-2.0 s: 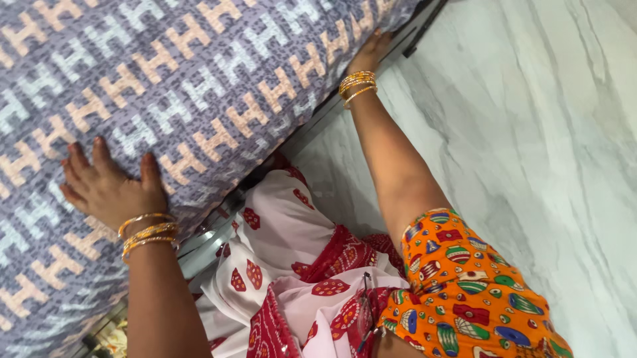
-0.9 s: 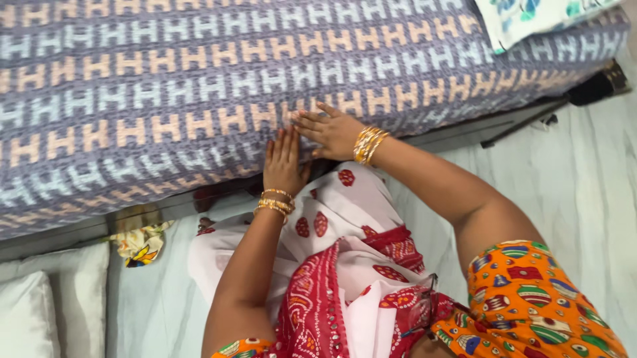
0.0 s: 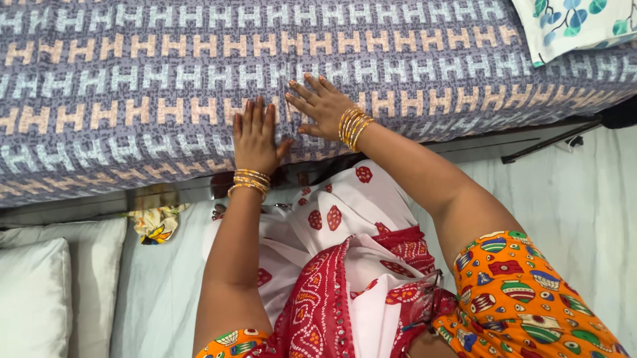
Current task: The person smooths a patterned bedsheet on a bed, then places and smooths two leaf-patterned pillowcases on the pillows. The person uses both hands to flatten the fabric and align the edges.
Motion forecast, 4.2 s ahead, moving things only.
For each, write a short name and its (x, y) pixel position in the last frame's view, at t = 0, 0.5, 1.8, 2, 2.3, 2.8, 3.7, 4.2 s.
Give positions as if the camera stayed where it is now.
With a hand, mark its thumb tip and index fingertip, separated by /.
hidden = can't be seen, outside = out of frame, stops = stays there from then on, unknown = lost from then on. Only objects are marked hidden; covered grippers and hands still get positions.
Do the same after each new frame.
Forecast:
purple H-patterned bedsheet: (279, 70) (264, 69) (236, 91) (238, 86) (247, 81) (275, 82) (300, 42) (316, 15)
left hand: (291, 141)/(269, 104) (285, 153)/(240, 139) (176, 152)/(149, 166) (175, 160)/(161, 172) (210, 146)/(161, 148) (219, 148)/(182, 156) (308, 80)/(290, 62) (301, 84)/(284, 69)
right hand: (298, 131)/(286, 95) (319, 96)/(321, 61) (324, 95)/(327, 67) (324, 94)/(326, 67) (326, 95)/(327, 67) (325, 97)/(326, 68) (321, 97)/(324, 67) (469, 71)/(497, 57)

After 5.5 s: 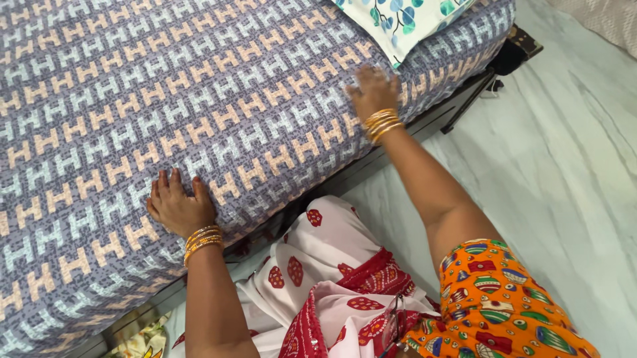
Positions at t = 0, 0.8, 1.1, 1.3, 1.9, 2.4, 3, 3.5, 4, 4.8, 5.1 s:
purple H-patterned bedsheet: (189, 104) (186, 108) (170, 117) (177, 129) (149, 155) (140, 167) (156, 170) (183, 182) (178, 182) (136, 118) (144, 118)
left hand: (193, 178)/(176, 172) (192, 179)/(175, 173) (192, 178)/(175, 172) (196, 178)/(174, 170) (150, 198)/(108, 198) (76, 260)/(26, 280) (87, 271)/(36, 291) (97, 270)/(44, 288) (171, 143)/(156, 142) (31, 167)/outside (44, 179)/(9, 211)
right hand: (345, 85)/(357, 68) (328, 121)/(329, 101) (393, 89)/(407, 70) (304, 125)/(308, 99) (240, 167)/(232, 136) (243, 164)/(234, 136) (239, 165)/(231, 136) (240, 167)/(230, 137) (274, 182)/(244, 159) (227, 176)/(206, 162) (75, 105)/(78, 88)

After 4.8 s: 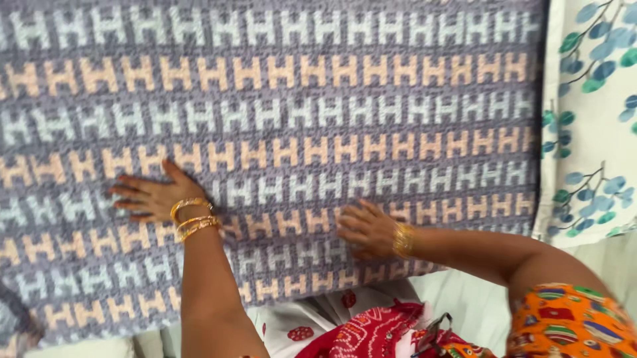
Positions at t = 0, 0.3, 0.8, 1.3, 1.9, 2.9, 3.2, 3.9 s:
purple H-patterned bedsheet: (279, 139) (284, 137) (289, 120) (336, 90) (341, 94) (272, 145) (232, 155) (160, 137)
left hand: (161, 159)/(116, 178) (163, 163)/(123, 185) (164, 164)/(122, 185) (332, 92)/(283, 61) outside (128, 83)/(68, 75) (131, 66)/(59, 55) outside
right hand: (351, 256)/(336, 230) (231, 119)/(227, 75) (484, 47)/(520, 47) (487, 68)/(518, 69) (483, 78)/(514, 76) (496, 69)/(527, 70) (440, 19)/(478, 17) (247, 14)/outside

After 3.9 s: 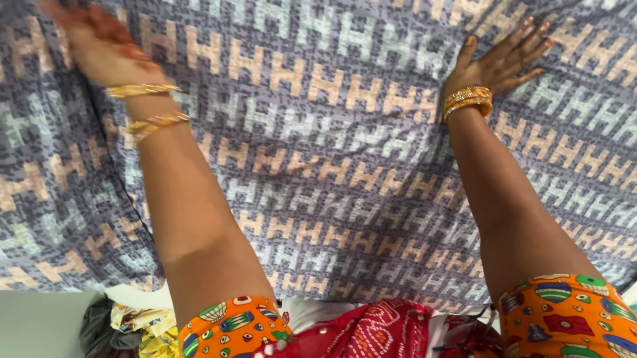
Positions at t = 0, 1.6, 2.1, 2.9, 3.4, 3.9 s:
purple H-patterned bedsheet: (328, 139) (332, 140) (333, 141) (317, 149) (310, 159) (306, 171)
right hand: (475, 32)/(529, 25) (486, 45)/(535, 33) (487, 45)/(535, 32) (494, 42)/(537, 39) (491, 42)/(534, 34) (502, 36)/(539, 29)

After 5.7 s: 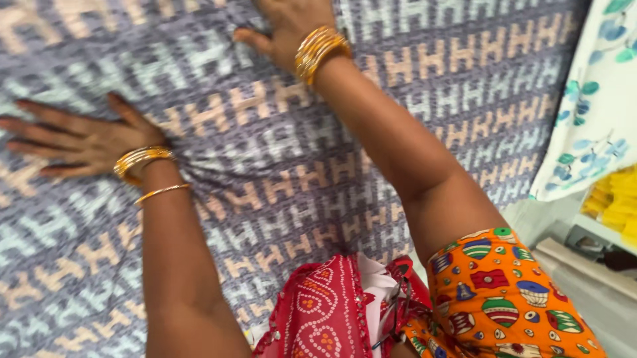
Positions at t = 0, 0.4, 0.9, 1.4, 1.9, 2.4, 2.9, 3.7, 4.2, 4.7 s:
purple H-patterned bedsheet: (269, 149) (321, 135) (321, 148) (352, 200) (408, 197) (420, 160) (466, 153) (499, 188) (525, 134) (613, 77)
white pillow with blue leaf pattern: (602, 94) (602, 94) (602, 94) (602, 94) (602, 94) (602, 94) (602, 94) (602, 94) (602, 94) outside
left hand: (106, 92)/(27, 112) (90, 100)/(65, 120) (90, 93)/(107, 129) (308, 107)/(253, 78) (329, 124)/(293, 97) (312, 124)/(280, 97) (310, 126)/(278, 100) (382, 116)/(339, 93) (450, 74)/(449, 25) (437, 78)/(446, 33)
right hand: (242, 30)/outside (498, 22)/(528, 8) (512, 155)/(529, 162) (337, 102)/(376, 68) (490, 143)/(518, 139) (415, 85)/(443, 48) (527, 140)/(526, 146) (517, 131)/(519, 139) (492, 147)/(498, 139) outside

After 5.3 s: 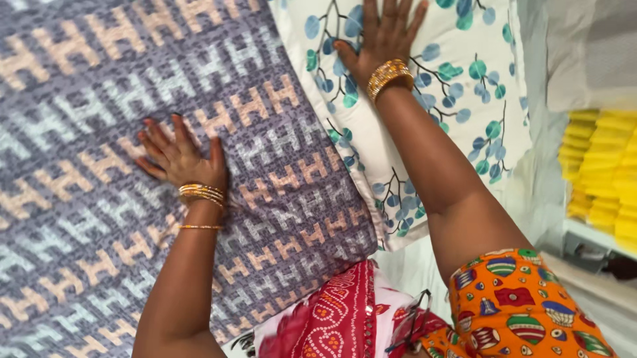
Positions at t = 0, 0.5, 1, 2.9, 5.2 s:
purple H-patterned bedsheet: (159, 169) (163, 125) (167, 85) (171, 157) (171, 157)
white pillow with blue leaf pattern: (413, 80) (416, 61) (409, 47) (398, 11) outside
right hand: (337, 45)/outside (338, 54)/outside (337, 55)/outside outside outside

